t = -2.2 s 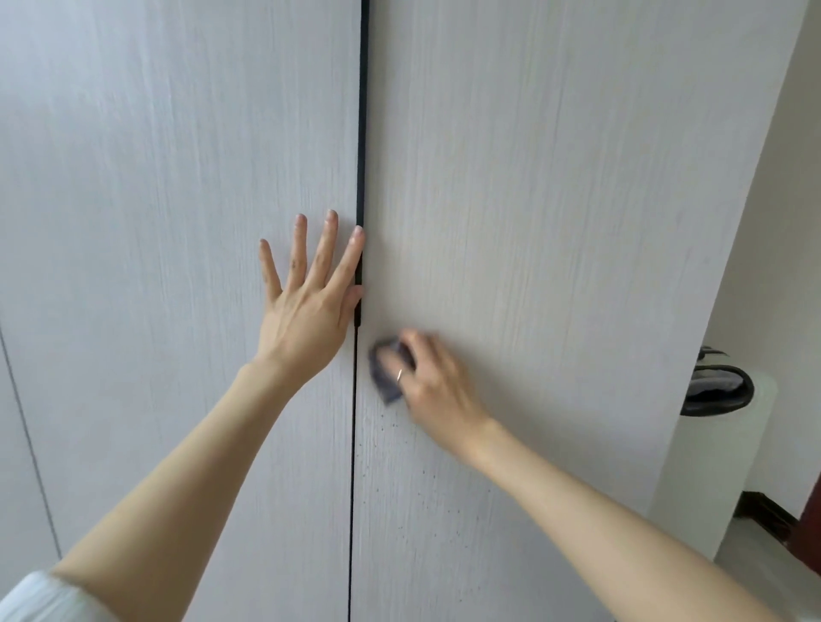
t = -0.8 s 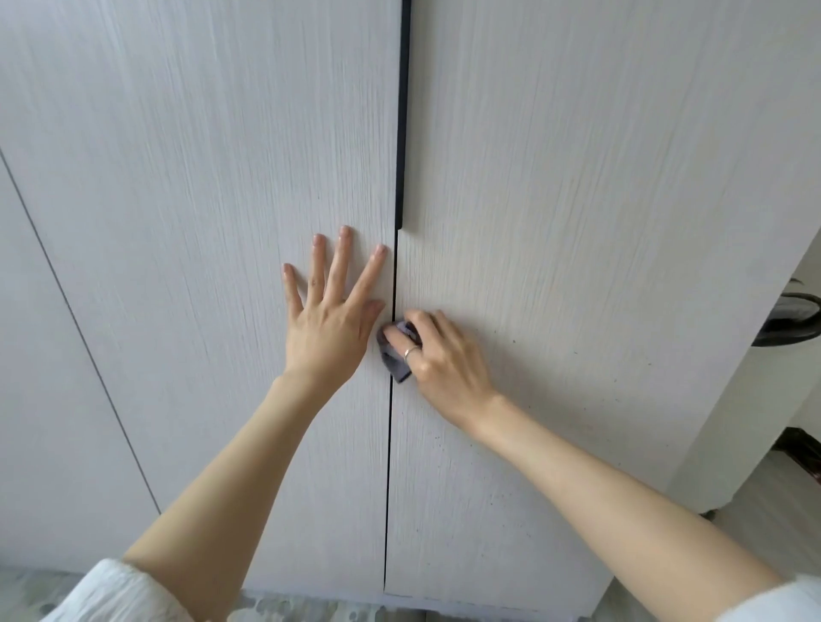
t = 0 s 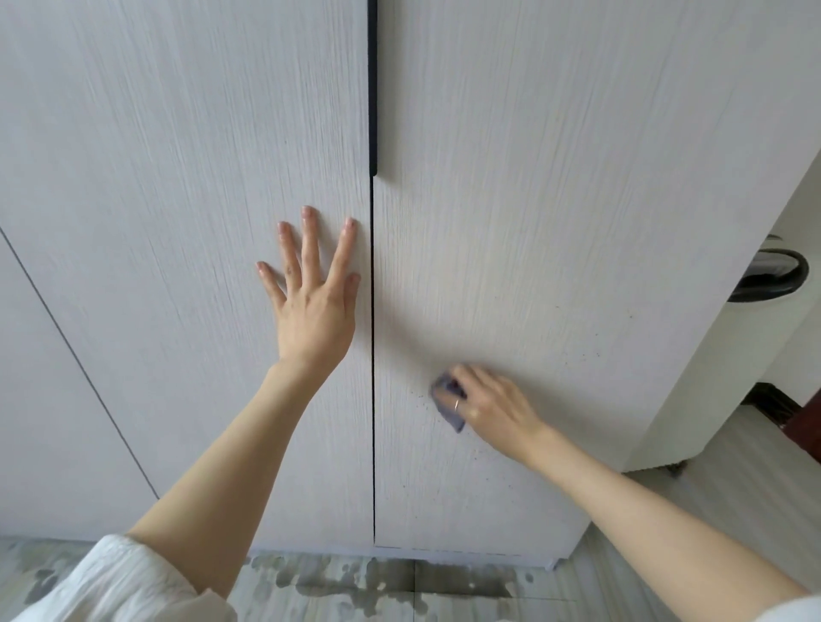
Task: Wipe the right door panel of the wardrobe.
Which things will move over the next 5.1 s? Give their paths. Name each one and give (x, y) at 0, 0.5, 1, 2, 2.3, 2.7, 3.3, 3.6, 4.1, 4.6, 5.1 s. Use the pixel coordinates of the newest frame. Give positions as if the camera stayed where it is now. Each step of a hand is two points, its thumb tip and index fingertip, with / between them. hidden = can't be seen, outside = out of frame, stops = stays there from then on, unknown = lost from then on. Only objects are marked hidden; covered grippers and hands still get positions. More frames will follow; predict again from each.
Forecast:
purple-gray cleaning cloth: (448, 399) (474, 357) (518, 367) (638, 288) (588, 418) (655, 352) (622, 401) (585, 468) (606, 477) (542, 478) (506, 467)
left hand: (351, 273)/(339, 218) (356, 278)/(336, 228) (354, 279)/(343, 230) (352, 290)/(341, 239) (363, 317)/(347, 270) (363, 324)/(351, 279) (358, 357)/(351, 314) (359, 370)/(354, 332) (360, 391)/(355, 353) (361, 398)/(353, 364) (361, 398)/(356, 365)
right hand: (460, 402)/(447, 392) (492, 371)/(471, 345) (522, 374)/(510, 355) (648, 317)/(651, 271) (590, 431)/(575, 404) (653, 377)/(658, 335) (626, 421)/(626, 390) (602, 491)/(584, 458) (606, 486)/(608, 464) (557, 494)/(538, 466) (504, 467)/(496, 461)

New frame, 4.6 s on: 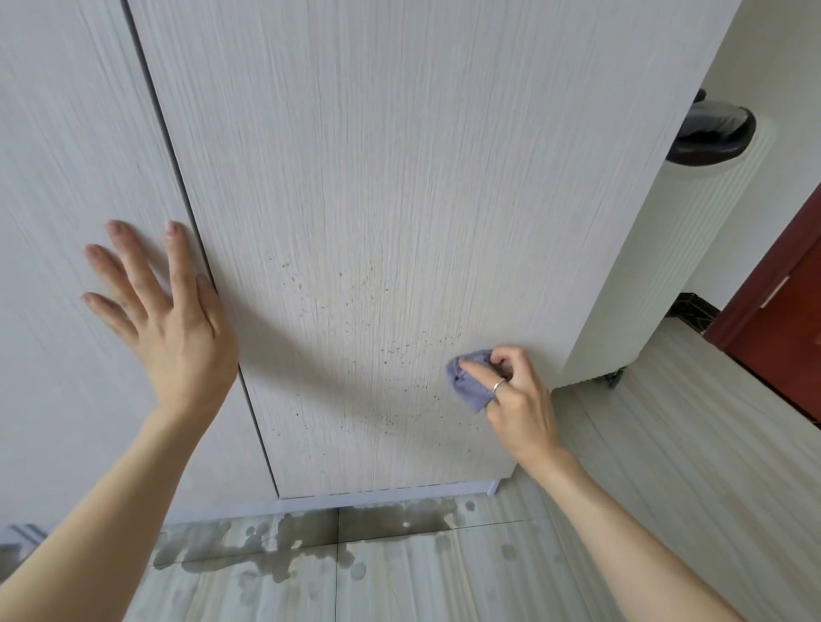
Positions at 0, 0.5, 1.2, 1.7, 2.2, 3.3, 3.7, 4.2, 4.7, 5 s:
purple-gray cleaning cloth: (472, 378) (424, 366) (376, 275) (330, 268) (287, 235) (240, 349) (223, 403) (227, 424) (161, 318) (132, 321)
left hand: (192, 277)/(165, 217) (194, 278)/(170, 219) (199, 282)/(180, 231) (197, 284)/(178, 235) (199, 295)/(182, 243) (191, 338)/(181, 289) (178, 363)/(175, 311) (155, 397)/(170, 337) (61, 367)/(57, 297) outside
right hand: (490, 396)/(466, 363) (421, 366)/(410, 359) (390, 292)/(375, 245) (335, 284)/(329, 259) (304, 246)/(281, 213) (239, 349)/(228, 325) (229, 392)/(220, 382) (240, 412)/(223, 404) (175, 310)/(152, 295) (143, 307)/(132, 305)

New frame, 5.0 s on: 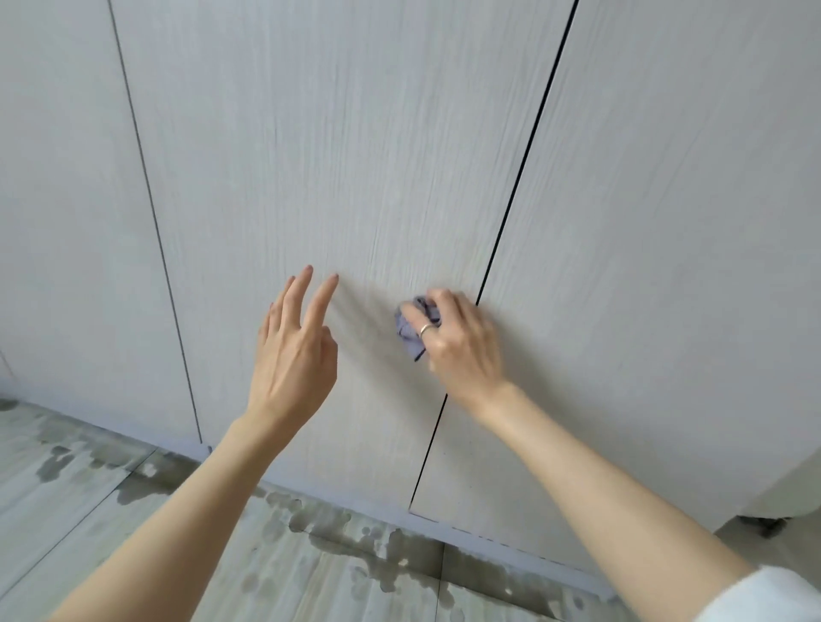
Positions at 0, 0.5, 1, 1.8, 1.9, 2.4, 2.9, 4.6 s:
purple-gray cleaning cloth: (416, 326) (369, 354) (336, 300) (222, 206) (203, 226) (208, 240) (404, 436) (605, 487)
left hand: (316, 331)/(328, 276) (305, 302)/(310, 243) (270, 328)/(269, 275) (193, 310)/(182, 257) (175, 316)/(163, 264) (177, 318)/(159, 272) (330, 367)/(315, 340) (493, 377)/(489, 313)
right hand: (431, 318)/(416, 313) (369, 338)/(371, 336) (348, 288)/(335, 279) (239, 198)/(231, 189) (214, 221)/(210, 201) (201, 236)/(216, 230) (401, 446)/(412, 431) (602, 501)/(605, 490)

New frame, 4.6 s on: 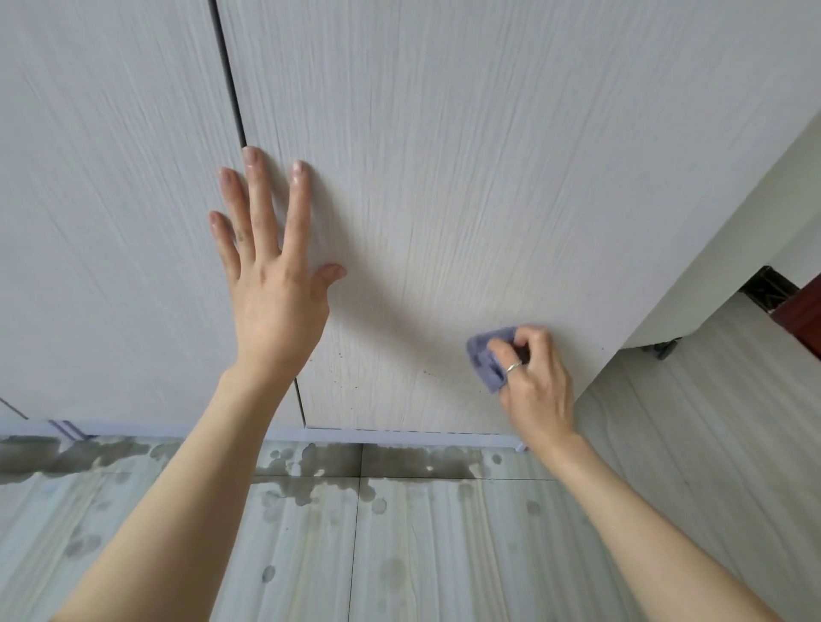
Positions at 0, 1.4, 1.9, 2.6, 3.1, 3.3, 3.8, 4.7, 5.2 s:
purple-gray cleaning cloth: (493, 358) (573, 381) (551, 424) (519, 417) (479, 429) (507, 372) (457, 431) (389, 341) (360, 375)
left hand: (332, 260)/(289, 166) (331, 258)/(294, 176) (330, 258)/(292, 201) (330, 258)/(288, 204) (328, 257)/(289, 204) (328, 260)/(290, 209) (331, 256)/(291, 208) (307, 275)/(297, 227) (288, 290)/(284, 247)
right hand: (491, 373)/(493, 360) (581, 395)/(583, 369) (544, 425)/(562, 414) (512, 415)/(525, 406) (490, 450)/(484, 428) (503, 383)/(511, 356) (450, 432)/(454, 422) (409, 335)/(383, 314) (367, 370)/(356, 355)

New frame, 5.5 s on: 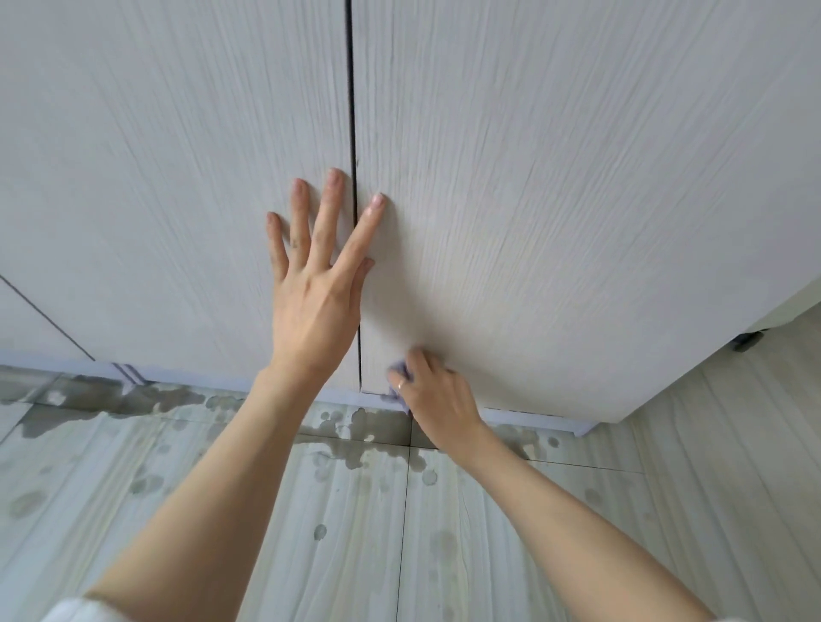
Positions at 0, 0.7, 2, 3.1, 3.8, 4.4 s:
purple-gray cleaning cloth: (398, 381) (373, 377) (296, 227) (386, 405) (432, 441) (385, 399)
left hand: (356, 251)/(366, 191) (289, 309)/(325, 226) (146, 259)/(129, 180) (378, 356)/(384, 357) (386, 412)/(395, 412) (316, 362)/(319, 368)
right hand: (401, 393)/(409, 386) (386, 396)/(386, 383) (310, 221)/(290, 207) (372, 402)/(386, 395) (425, 442)/(432, 439) (376, 397)/(376, 382)

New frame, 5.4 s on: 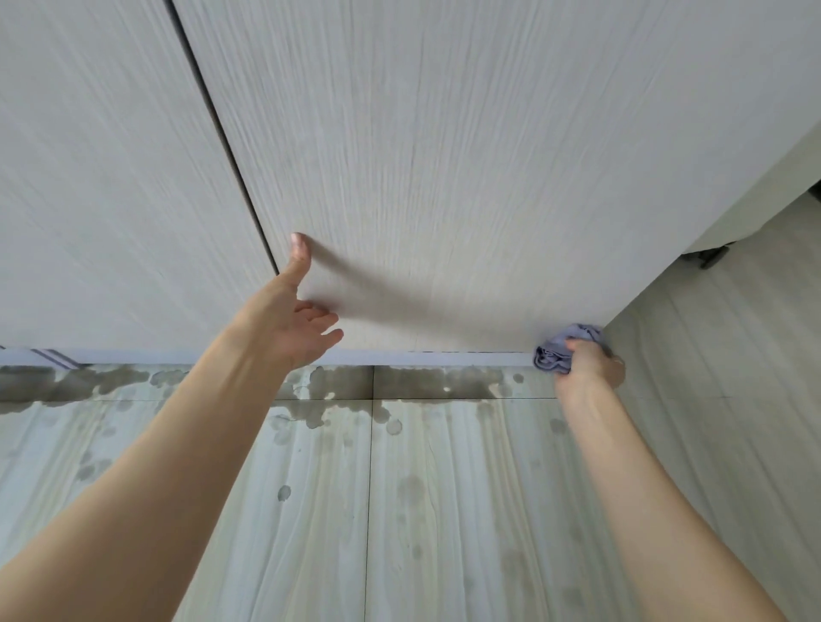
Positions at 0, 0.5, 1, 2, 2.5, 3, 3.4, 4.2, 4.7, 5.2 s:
purple-gray cleaning cloth: (566, 350) (464, 364) (421, 362) (301, 307) (271, 368) (203, 308) (274, 321) (249, 351) (170, 361) (139, 249)
left hand: (311, 234)/(310, 304) (312, 235)/(314, 310) (316, 236)/(318, 309) (215, 374)/(229, 371) (151, 383)/(167, 378) (60, 383)/(77, 372) (95, 361)/(114, 353) (154, 306)/(193, 311) (140, 358)/(149, 346) (70, 387)/(67, 348)
right hand: (568, 344)/(581, 340) (460, 360)/(477, 352) (418, 362)/(435, 350) (295, 304)/(301, 284) (283, 366)/(276, 353) (205, 322)/(202, 298) (271, 329)/(262, 310) (273, 349)/(209, 330) (177, 372)/(147, 380) (151, 261)/(113, 227)

